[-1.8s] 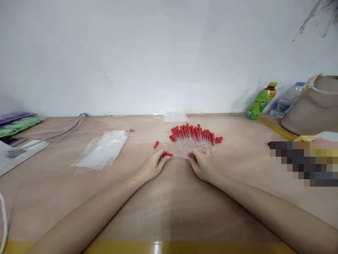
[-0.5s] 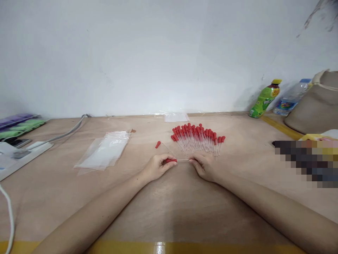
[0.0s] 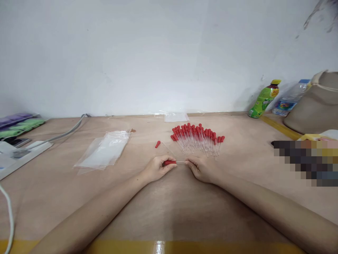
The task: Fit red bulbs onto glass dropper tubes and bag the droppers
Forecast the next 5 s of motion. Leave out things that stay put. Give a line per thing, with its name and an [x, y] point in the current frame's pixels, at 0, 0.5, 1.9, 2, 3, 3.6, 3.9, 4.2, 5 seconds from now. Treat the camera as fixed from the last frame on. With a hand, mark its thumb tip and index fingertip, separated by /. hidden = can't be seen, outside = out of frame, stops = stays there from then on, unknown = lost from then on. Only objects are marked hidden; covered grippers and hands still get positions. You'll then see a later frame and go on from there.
glass dropper with red bulb: [177, 162] [183, 149] hidden hidden hidden hidden hidden hidden hidden
red rubber bulb: [158, 144] hidden [155, 141] [153, 140] [172, 149] [172, 152] [173, 155] stops
clear glass dropper tube: [166, 147] hidden [165, 145] [164, 144] [181, 151] [180, 153] [181, 157] stops
left hand: [176, 165]/[176, 163] [170, 157]/[169, 145] [157, 144]/[157, 139] [154, 143]/[156, 137] [173, 150]/[173, 149] [175, 155]/[175, 153] [176, 157]/[176, 157] [178, 161]/[178, 160] [177, 161]/[177, 158]
right hand: [187, 162]/[187, 167] [191, 152]/[193, 159] [165, 147]/[170, 144] [163, 146]/[170, 142] [187, 155]/[183, 154] [185, 155]/[180, 154] [184, 158]/[179, 157] [185, 159]/[180, 159] [187, 157]/[187, 162]

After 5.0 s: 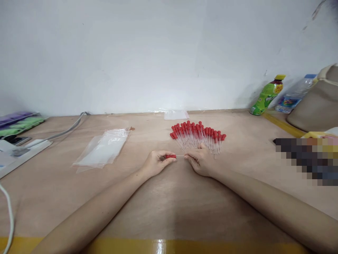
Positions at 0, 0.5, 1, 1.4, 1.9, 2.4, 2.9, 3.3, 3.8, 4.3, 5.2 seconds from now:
red rubber bulb: [171, 156] [171, 152] [218, 132] [221, 134] [225, 137] stops
clear glass dropper tube: [181, 156] [181, 153] [196, 151] [208, 150] [222, 148] [222, 148] [222, 148] [222, 148] [222, 148] [222, 148] hidden
stack of clear zip bags: [105, 149] [105, 149] [105, 149] [105, 149] [103, 150] [118, 146] [131, 143] stops
left hand: [175, 159]/[176, 156] [170, 155]/[171, 147] [164, 151]/[164, 148] [164, 151]/[164, 149] [130, 137]/[116, 131] [141, 141]/[126, 139] [142, 136]/[141, 137] [170, 168]/[173, 152] [169, 163]/[172, 149] [165, 161]/[167, 144] [163, 166]/[165, 147]
right hand: [186, 156]/[186, 160] [188, 153]/[189, 156] [216, 134]/[219, 142] [204, 139]/[209, 145] [186, 170]/[177, 161] [185, 171]/[177, 161] [186, 171]/[177, 161] [187, 163]/[180, 155] [181, 168]/[176, 158] [183, 180]/[168, 163] [188, 120]/[190, 123]

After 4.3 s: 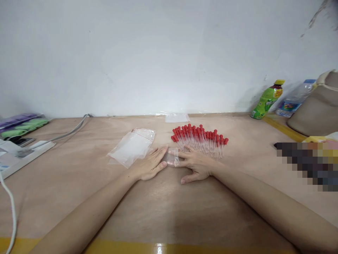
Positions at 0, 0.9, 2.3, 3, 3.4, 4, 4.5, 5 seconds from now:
glass dropper with red bulb: hidden [192, 134] [169, 162] stops
glass dropper with red bulb: hidden hidden hidden [198, 135] [195, 143] [188, 153] [177, 159] [167, 162]
right hand: [184, 183]/[169, 166] [189, 123]/[191, 126] [184, 158]/[179, 158] [197, 127]/[197, 128] [204, 132]/[206, 135] [197, 148]/[199, 148] [187, 157]/[186, 157] [199, 130]/[199, 129]

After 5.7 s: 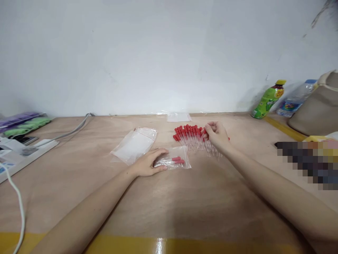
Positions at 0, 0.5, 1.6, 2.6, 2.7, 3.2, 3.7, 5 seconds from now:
glass dropper with red bulb: [201, 140] [196, 149] [178, 153] [172, 159] stops
glass dropper with red bulb: hidden hidden hidden [200, 134] [199, 134] [200, 138] [181, 155] [171, 158]
left hand: [166, 168]/[169, 152] [166, 168]/[170, 151] [166, 168]/[170, 150] [164, 163]/[171, 154] [164, 162]/[170, 155] [166, 164]/[162, 158] [166, 164]/[167, 150] [166, 166]/[170, 156]
right hand: [204, 124]/[207, 125] [202, 141]/[202, 142] [185, 153]/[185, 151] [195, 126]/[197, 126] [194, 125]/[196, 127] [205, 127]/[207, 129] [189, 154]/[190, 153] [201, 128]/[200, 129]

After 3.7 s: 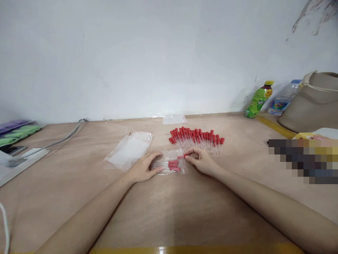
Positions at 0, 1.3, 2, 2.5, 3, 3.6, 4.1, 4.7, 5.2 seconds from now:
clear zip bag: [168, 162] [168, 164] [169, 166] [169, 166] [169, 167] [170, 168] [168, 168] [173, 165] [162, 143]
glass dropper with red bulb: [177, 158] [167, 161] [167, 161] [167, 161] hidden hidden hidden hidden hidden
glass dropper with red bulb: hidden [200, 136] [192, 148] [183, 155] [172, 160] hidden hidden hidden hidden
left hand: [162, 168]/[163, 154] [162, 171]/[166, 159] [164, 172]/[168, 157] [164, 173]/[167, 154] [165, 174]/[169, 156] [165, 174]/[169, 160] [165, 174]/[169, 159] [153, 153]/[155, 146] [138, 148]/[134, 149]
right hand: [185, 156]/[186, 155] [196, 130]/[195, 131] [200, 143]/[202, 141] [190, 153]/[190, 153] [181, 160]/[182, 160] [182, 164]/[179, 162] [180, 174]/[182, 161] [180, 159]/[185, 159] [165, 144]/[164, 139]

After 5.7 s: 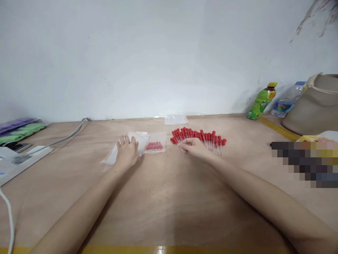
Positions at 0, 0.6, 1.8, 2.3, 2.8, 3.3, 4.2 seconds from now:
clear zip bag: hidden [168, 170] [170, 172] [170, 171] [174, 166] stops
glass dropper with red bulb: hidden [187, 136] [197, 155] [179, 172] [176, 164] stops
left hand: [138, 143]/[137, 142] [183, 188]/[187, 169] [172, 180]/[178, 165] [173, 179]/[178, 163] [168, 167]/[172, 160] [166, 169]/[173, 161] [166, 170]/[173, 161]
right hand: [179, 145]/[180, 148] [182, 129]/[181, 129] [204, 146]/[205, 147] [190, 174]/[190, 173] [185, 165]/[184, 164] [187, 155]/[186, 157] [179, 122]/[179, 121]

